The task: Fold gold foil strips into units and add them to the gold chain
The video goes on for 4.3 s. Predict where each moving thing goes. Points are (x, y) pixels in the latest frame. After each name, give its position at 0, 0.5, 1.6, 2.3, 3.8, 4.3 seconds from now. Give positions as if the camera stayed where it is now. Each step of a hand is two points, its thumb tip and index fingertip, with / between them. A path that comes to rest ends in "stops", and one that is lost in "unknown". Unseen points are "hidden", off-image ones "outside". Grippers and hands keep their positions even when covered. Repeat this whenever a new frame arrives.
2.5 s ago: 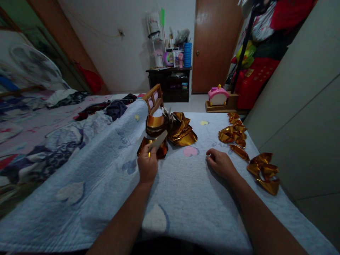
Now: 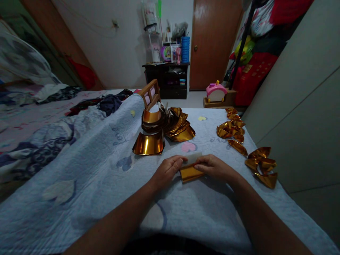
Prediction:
left hand: (185, 161)/(189, 162) (185, 164)/(184, 151) (184, 159)/(183, 161) (183, 159)/(183, 162) (182, 164)/(187, 169) (188, 169)/(188, 167)
right hand: (194, 168)/(196, 173) (196, 160)/(198, 152) (198, 155)/(203, 161) (199, 155)/(202, 159) (199, 159)/(200, 161) (199, 158)/(201, 156)

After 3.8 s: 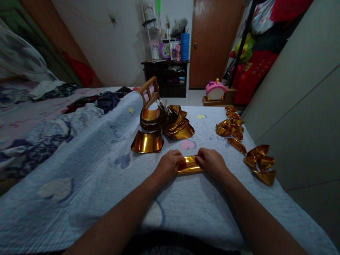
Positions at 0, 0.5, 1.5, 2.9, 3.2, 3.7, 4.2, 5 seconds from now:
gold foil sheet with pale backing: (190, 165) (191, 165) (189, 166) (190, 166) (190, 166) (188, 166) (187, 163) (182, 152)
left hand: (181, 161)/(185, 167) (186, 167)/(187, 165) (189, 173)/(189, 162) (181, 176)/(189, 161) (181, 176)/(189, 162) (184, 179)/(188, 170) (186, 172)/(187, 171) (175, 156)/(178, 157)
right hand: (197, 157)/(198, 159) (197, 156)/(200, 154) (194, 159)/(190, 159) (198, 171)/(200, 153) (205, 170)/(203, 154) (196, 175)/(195, 171) (193, 169)/(189, 171) (204, 150)/(202, 153)

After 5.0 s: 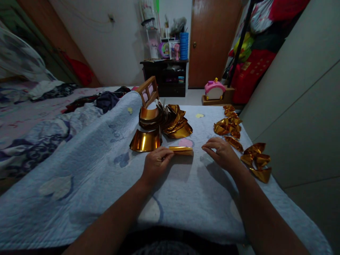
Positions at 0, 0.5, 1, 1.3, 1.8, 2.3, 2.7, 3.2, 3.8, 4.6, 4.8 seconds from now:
gold foil sheet with pale backing: (180, 151) (185, 156) (184, 161) stops
left hand: (173, 154)/(176, 156) (180, 161)/(182, 161) (179, 168)/(182, 169) (179, 164)/(181, 166) (179, 164)/(179, 166) (179, 163)/(178, 166) (179, 162)/(176, 167) (179, 163)/(176, 166) (177, 162)/(176, 165) stops
right hand: (202, 149)/(200, 151) (192, 158)/(191, 161) (193, 168)/(191, 171) (193, 165)/(191, 170) (194, 163)/(193, 165) (195, 163)/(194, 166) (196, 161)/(194, 164) stops

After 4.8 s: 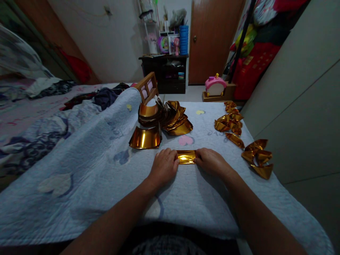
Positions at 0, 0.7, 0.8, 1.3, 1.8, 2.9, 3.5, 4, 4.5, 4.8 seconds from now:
left hand: (177, 159)/(176, 159) (177, 159)/(177, 160) (177, 160)/(178, 160) (182, 164)/(184, 162) (182, 163)/(182, 165) (179, 172)/(183, 169) (178, 164)/(180, 162) (180, 162)/(176, 162) (178, 159)/(176, 162) (178, 160)/(177, 159)
right hand: (196, 159)/(196, 160) (196, 160)/(195, 161) (196, 160)/(196, 161) (196, 159)/(196, 160) (196, 158)/(196, 160) (188, 158)/(189, 159) (185, 158)/(188, 157) stops

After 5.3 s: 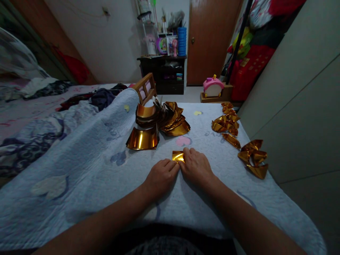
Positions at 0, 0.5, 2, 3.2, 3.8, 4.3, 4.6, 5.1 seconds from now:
gold foil sheet with pale backing: (181, 157) (184, 157) (185, 158) (185, 160) (185, 148) (195, 143) (181, 148) (183, 153)
left hand: (176, 171)/(179, 170) (176, 172)/(180, 168) (176, 173)/(179, 170) (171, 164)/(178, 161) (182, 157)/(181, 153) (184, 158)/(179, 162) (186, 159)/(188, 150) (180, 152)/(182, 148)
right hand: (180, 159)/(184, 155) (188, 160)/(190, 147) (194, 162)/(191, 142) (198, 161)/(193, 157) (191, 150)/(191, 150) (198, 143)/(196, 145) (185, 153)/(184, 155) (194, 145)/(197, 142)

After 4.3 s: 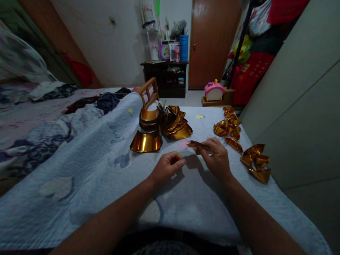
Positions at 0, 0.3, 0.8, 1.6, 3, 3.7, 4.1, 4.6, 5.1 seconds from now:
gold foil sheet with pale backing: (198, 147) (183, 151) (186, 156) (188, 164) (187, 165) (187, 160) (187, 162) (185, 161) (184, 160)
left hand: (187, 161)/(182, 165) (189, 162)/(191, 153) (183, 155)/(184, 151) (178, 160)/(179, 161) (186, 172)/(188, 169) (183, 168)/(185, 169) (182, 165)/(184, 165) (181, 163)/(181, 164) (179, 163)/(175, 159)
right hand: (201, 147)/(199, 148) (188, 156)/(187, 158) (197, 148)/(200, 145) (198, 158)/(196, 159) (197, 174)/(190, 170) (194, 165)/(193, 168) (193, 162)/(192, 164) stops

